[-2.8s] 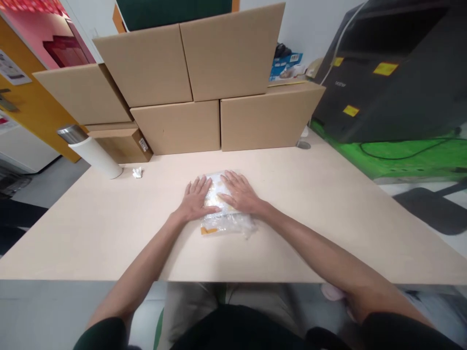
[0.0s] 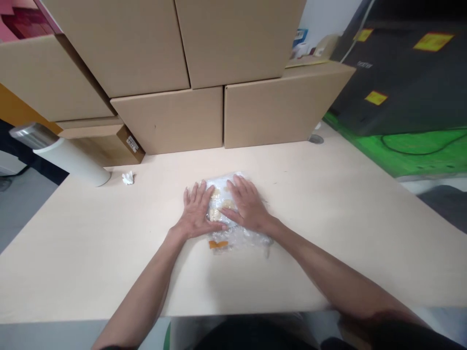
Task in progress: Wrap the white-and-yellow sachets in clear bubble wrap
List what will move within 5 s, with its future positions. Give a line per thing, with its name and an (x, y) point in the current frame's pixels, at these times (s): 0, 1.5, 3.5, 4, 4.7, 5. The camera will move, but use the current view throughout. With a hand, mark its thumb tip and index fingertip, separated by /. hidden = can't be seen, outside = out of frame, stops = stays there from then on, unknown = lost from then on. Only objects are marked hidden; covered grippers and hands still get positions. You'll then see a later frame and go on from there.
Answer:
clear bubble wrap sheet: (232, 216) (230, 211) (233, 198) (187, 184) (197, 202) (200, 205)
white-and-yellow sachet: (223, 201) (232, 201) (240, 206) (202, 225) (209, 259) (221, 259)
left hand: (226, 227)/(213, 187) (218, 199)/(203, 184) (211, 213)/(207, 193) (160, 230)/(174, 207) (169, 246)/(140, 235) (159, 235)/(154, 231)
right hand: (221, 211)/(226, 181) (244, 190)/(246, 184) (247, 181)/(247, 186) (255, 173)/(258, 164) (249, 181)/(249, 176) (245, 187)/(244, 180)

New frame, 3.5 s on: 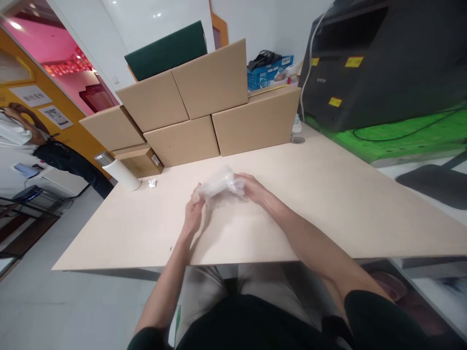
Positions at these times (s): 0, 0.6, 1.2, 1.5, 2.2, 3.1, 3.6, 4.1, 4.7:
clear bubble wrap sheet: (220, 187) (189, 178) (197, 192) (199, 193) (223, 189) (214, 198) (217, 198) (217, 200) (220, 202)
white-and-yellow sachet: (217, 185) (188, 188) (192, 205) (197, 203) (197, 203) (197, 203) (197, 203) (197, 203) (159, 224)
left hand: (202, 193)/(203, 185) (172, 206)/(181, 195) (178, 219)/(161, 214) (172, 213)/(170, 213) (207, 218)/(204, 208) (188, 209)/(189, 212) (177, 216)/(178, 224) (162, 230)/(163, 237) (162, 229)/(159, 231)
right hand: (230, 174)/(233, 179) (236, 168)/(243, 164) (233, 175)/(236, 173) (227, 177)/(230, 175) (241, 182)/(243, 178) (245, 182)/(249, 180) (250, 183)/(253, 183) (255, 173)/(259, 170) (176, 231)/(179, 225)

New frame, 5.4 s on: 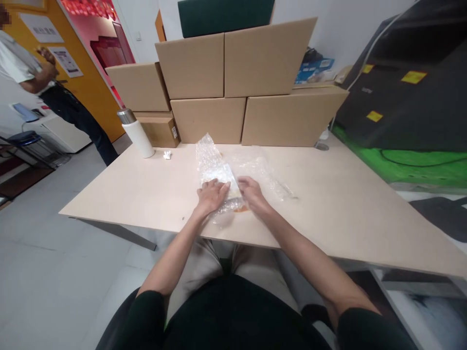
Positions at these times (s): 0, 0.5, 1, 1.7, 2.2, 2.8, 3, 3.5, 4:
clear bubble wrap sheet: (235, 183) (241, 179) (253, 171) (250, 170) (245, 193) (251, 187) (246, 184) (242, 184) (241, 183)
white-and-yellow sachet: (221, 182) (219, 184) (254, 171) (250, 173) (243, 190) (245, 181) (242, 179) (237, 181) (237, 181)
left hand: (227, 183)/(227, 187) (207, 182)/(198, 176) (260, 182)/(260, 170) (255, 184)/(254, 172) (238, 180)/(238, 171) (224, 168)/(231, 162) (229, 168)/(228, 165) (234, 179)/(233, 168) (236, 198)/(233, 170)
right hand: (234, 182)/(232, 179) (220, 177)/(222, 188) unknown

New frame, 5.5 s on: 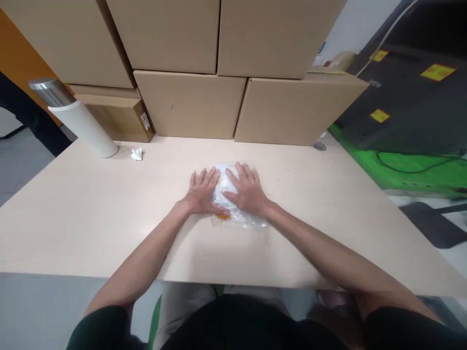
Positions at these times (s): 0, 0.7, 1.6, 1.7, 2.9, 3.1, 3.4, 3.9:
clear bubble wrap sheet: (233, 197) (230, 195) (234, 194) (233, 194) (243, 194) (234, 182) (219, 192) (236, 186)
white-and-yellow sachet: (227, 188) (227, 188) (227, 188) (227, 188) (224, 175) (205, 173) (158, 201) (158, 201)
left hand: (228, 212)/(219, 170) (212, 181)/(215, 171) (219, 187)/(216, 169) (219, 187)/(216, 169) (221, 180)/(225, 167) (191, 176)/(203, 167) (167, 211)/(154, 196) (153, 211)/(152, 205)
right hand: (224, 189)/(227, 168) (217, 204)/(214, 185) (228, 175)/(231, 162) (228, 174)/(231, 162) (252, 167)/(248, 171) (252, 177)/(251, 167) (256, 177)/(252, 169) (269, 175)/(264, 170)

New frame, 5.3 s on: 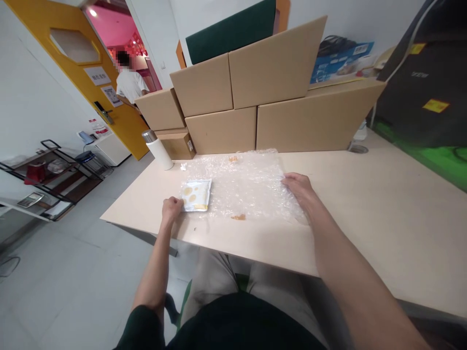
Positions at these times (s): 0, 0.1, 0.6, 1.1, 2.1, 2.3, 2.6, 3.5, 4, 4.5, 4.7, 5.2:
clear bubble wrap sheet: (237, 187) (237, 187) (237, 190) (236, 190) (238, 184) (242, 180) (254, 173) (260, 199) (255, 203) (252, 198) stops
white-and-yellow sachet: (196, 195) (196, 195) (196, 195) (194, 196) (220, 196) (228, 189) (255, 176) (262, 204) (252, 198) (249, 194) stops
left hand: (181, 200)/(180, 204) (181, 201)/(180, 205) (179, 205)/(179, 204) (180, 198)/(180, 198) (208, 192)/(200, 187) (212, 180)/(214, 178) (264, 187)/(267, 178) (244, 177)/(245, 165) (240, 187)/(238, 178) (236, 180)/(227, 172) (236, 181)/(227, 171) (250, 188)/(244, 175)
right hand: (282, 182)/(281, 178) (282, 182)/(281, 178) (283, 175)/(281, 169) (194, 197)/(196, 207) (222, 184)/(224, 195) (230, 179)/(227, 186) (267, 182)/(264, 182) (258, 180)/(258, 178) (258, 171)/(265, 173) (262, 196)/(269, 179) (256, 187)/(258, 173) (249, 185)/(248, 174)

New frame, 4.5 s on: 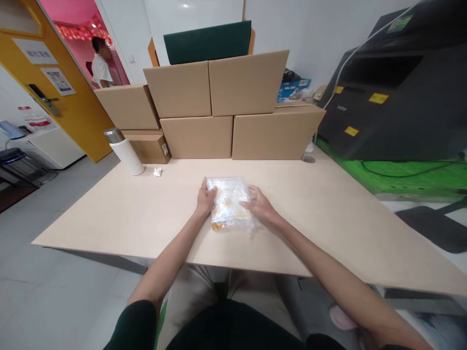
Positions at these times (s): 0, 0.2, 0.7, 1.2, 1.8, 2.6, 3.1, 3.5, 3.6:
left hand: (216, 187)/(206, 179) (215, 188)/(206, 178) (229, 195)/(223, 182) (229, 201)/(217, 181) (222, 217)/(217, 183) (222, 220)/(216, 184) (221, 221)/(216, 185) (222, 201)/(216, 181) (225, 205)/(220, 185)
right hand: (240, 202)/(246, 186) (235, 194)/(236, 179) (228, 192)/(226, 181) (227, 190)/(229, 179) (228, 200)/(230, 183) (225, 206)/(231, 186) (225, 217)/(228, 192) (242, 183)/(244, 182) (241, 181)/(242, 183)

